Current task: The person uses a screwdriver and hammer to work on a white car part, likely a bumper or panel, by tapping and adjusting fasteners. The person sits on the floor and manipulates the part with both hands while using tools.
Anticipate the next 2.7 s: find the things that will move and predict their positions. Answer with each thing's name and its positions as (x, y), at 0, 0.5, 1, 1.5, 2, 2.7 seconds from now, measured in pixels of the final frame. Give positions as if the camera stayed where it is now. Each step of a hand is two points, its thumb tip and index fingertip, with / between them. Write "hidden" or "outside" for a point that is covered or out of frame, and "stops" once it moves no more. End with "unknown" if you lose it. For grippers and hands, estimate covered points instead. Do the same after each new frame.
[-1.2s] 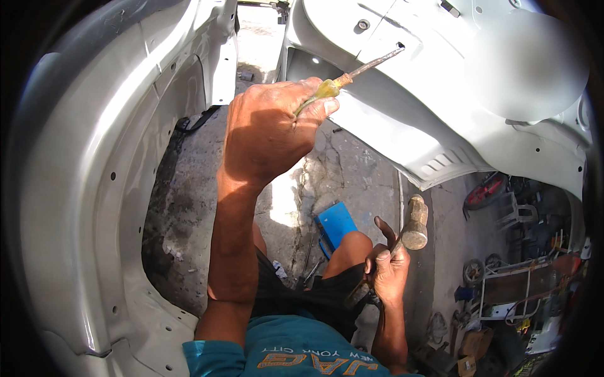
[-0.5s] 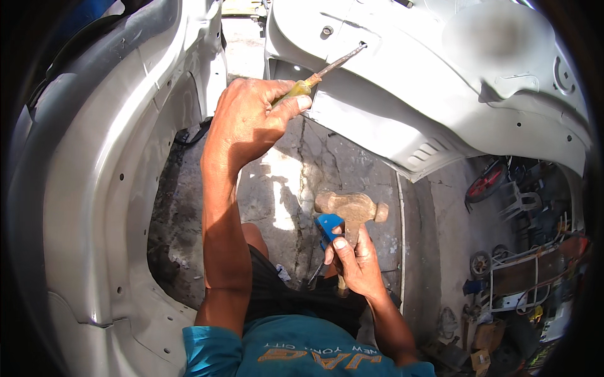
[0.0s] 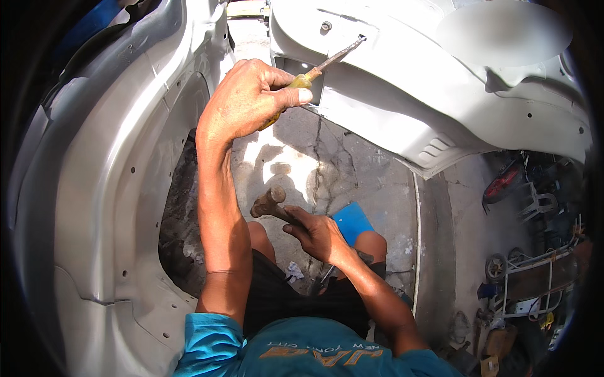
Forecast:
ball-peen hammer: (302, 224) (299, 204) (291, 218) (293, 223) (295, 218) (288, 189)
right hand: (286, 227)/(286, 206) (259, 205)/(260, 198) (268, 214)/(268, 203) (274, 218)/(273, 207) (255, 221)/(252, 207) (253, 184)/(251, 173)

